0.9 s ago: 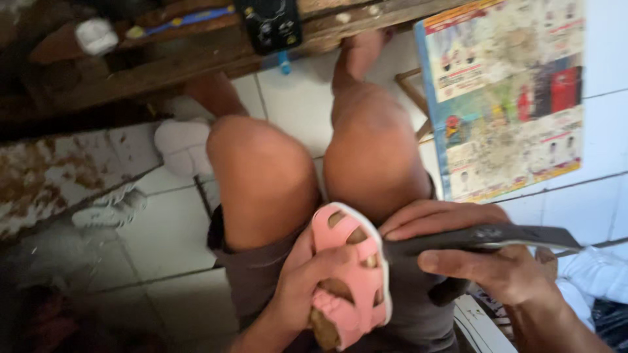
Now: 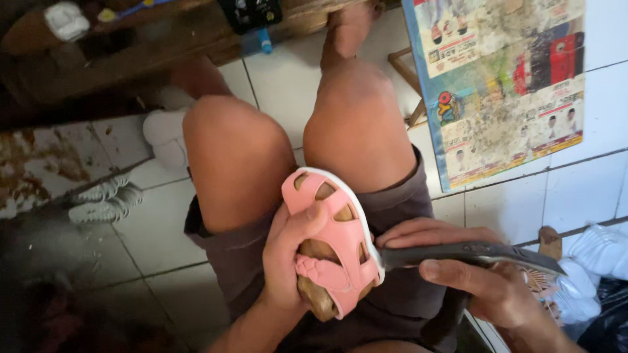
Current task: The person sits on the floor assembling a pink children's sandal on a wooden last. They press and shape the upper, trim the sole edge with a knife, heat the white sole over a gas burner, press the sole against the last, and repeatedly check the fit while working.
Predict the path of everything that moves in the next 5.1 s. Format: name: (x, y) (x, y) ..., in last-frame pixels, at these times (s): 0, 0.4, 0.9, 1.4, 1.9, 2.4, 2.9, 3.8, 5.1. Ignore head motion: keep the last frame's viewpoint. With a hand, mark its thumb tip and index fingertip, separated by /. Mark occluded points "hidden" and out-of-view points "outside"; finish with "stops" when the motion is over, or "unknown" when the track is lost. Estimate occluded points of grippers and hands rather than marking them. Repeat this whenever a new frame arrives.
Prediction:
pink sandal on wooden last: (330, 242) (324, 238) (318, 236) (320, 239) (323, 241) (333, 241) (332, 245) (349, 238) (291, 177)
black cobbler's hammer: (471, 254) (465, 291) (461, 256) (460, 232) (474, 228) (484, 195) (483, 211) (491, 181) (469, 256)
left hand: (317, 209)/(333, 192) (312, 209)/(325, 189) (325, 215)/(330, 195) (327, 215)/(335, 197) (342, 228)/(332, 200) (356, 247)/(339, 213) (356, 239)/(342, 207) (374, 258)/(353, 222) (309, 169)/(220, 131)
right hand: (428, 272)/(399, 248) (405, 282)/(394, 249) (398, 258)/(384, 232) (405, 242)/(383, 214) (415, 244)/(391, 220) (430, 226)/(398, 208) (420, 233)/(391, 204) (407, 226)/(373, 202) (421, 228)/(405, 191)

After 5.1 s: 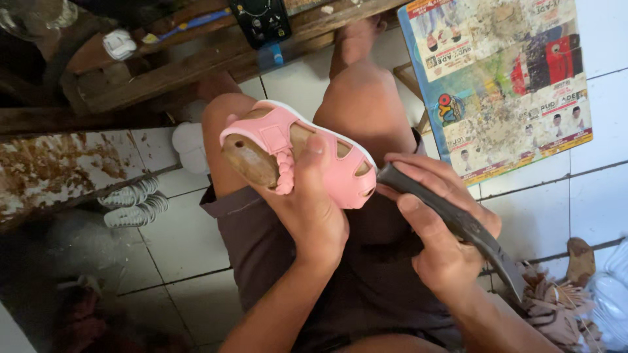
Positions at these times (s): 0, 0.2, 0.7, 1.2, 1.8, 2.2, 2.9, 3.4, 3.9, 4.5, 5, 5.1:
pink sandal on wooden last: (297, 155) (301, 154) (305, 147) (297, 142) (294, 162) (291, 173) (298, 166) (310, 189) (318, 182) (310, 187) (283, 180) (284, 174)
black cobbler's hammer: (461, 223) (461, 202) (459, 199) (428, 228) (457, 222) (457, 233) (461, 205) (469, 210) (464, 200) (445, 160) (430, 175) (433, 178)
left hand: (311, 143)/(238, 118) (311, 140)/(268, 116) (298, 119)/(274, 111) (301, 123)/(248, 111) (317, 168)/(284, 136) (340, 191)/(327, 162) (340, 191)/(262, 134) (255, 218)/(262, 125) (262, 176)/(289, 110) (256, 181)/(288, 118) (257, 155)/(297, 111) (264, 152)/(304, 110)
right hand: (414, 197)/(401, 170) (421, 195)/(401, 167) (423, 191)/(400, 156) (395, 194)/(401, 159) (416, 222)/(390, 193) (401, 228)/(386, 198) (411, 219)/(388, 198) (439, 216)/(400, 189) (433, 201)/(398, 174) (434, 148)/(404, 136) (414, 165)/(388, 147) (419, 167)/(391, 148)

